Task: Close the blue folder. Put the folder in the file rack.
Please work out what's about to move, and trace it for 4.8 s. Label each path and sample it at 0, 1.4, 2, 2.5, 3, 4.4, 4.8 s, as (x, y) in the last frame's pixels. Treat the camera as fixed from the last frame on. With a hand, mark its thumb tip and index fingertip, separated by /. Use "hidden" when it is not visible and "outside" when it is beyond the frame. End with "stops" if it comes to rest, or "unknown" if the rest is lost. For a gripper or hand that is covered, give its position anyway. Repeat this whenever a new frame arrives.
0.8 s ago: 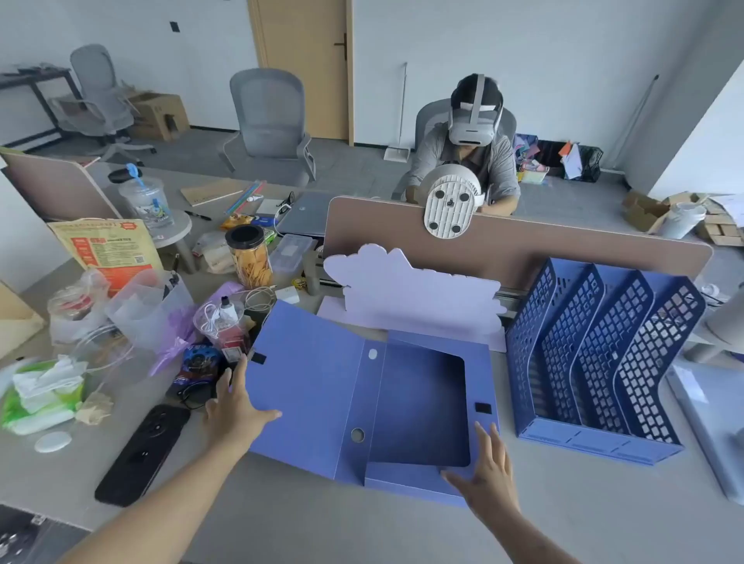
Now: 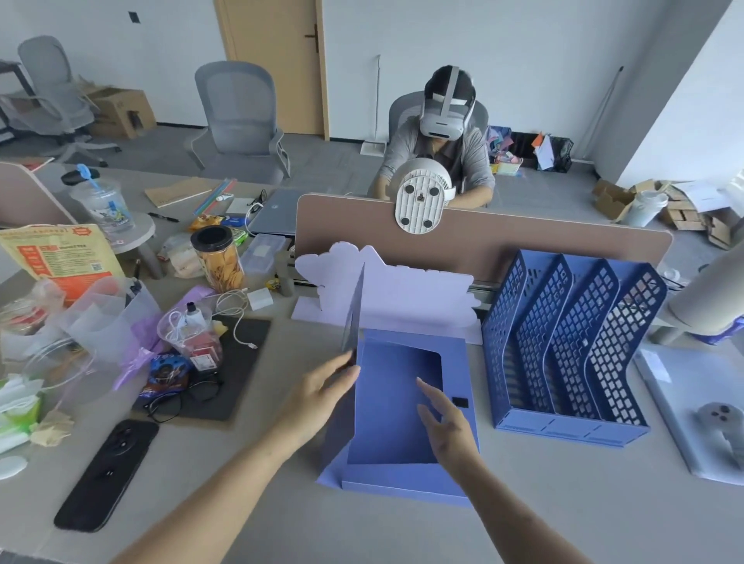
blue box folder: (401, 413) (421, 411) (419, 409) (410, 383) (498, 328) (598, 293) (590, 294)
left hand: (357, 369)/(357, 348) (434, 432)/(384, 374) (419, 427)/(363, 368) (398, 407)/(356, 343) (478, 360)/(438, 278) (590, 281)/(569, 231) (592, 316)/(574, 243)
right hand: (422, 405)/(416, 381) (469, 438)/(474, 415) (467, 434)/(468, 425) (458, 386)/(477, 392) (557, 335)/(579, 318) (584, 331)/(634, 320) (555, 349)/(598, 348)

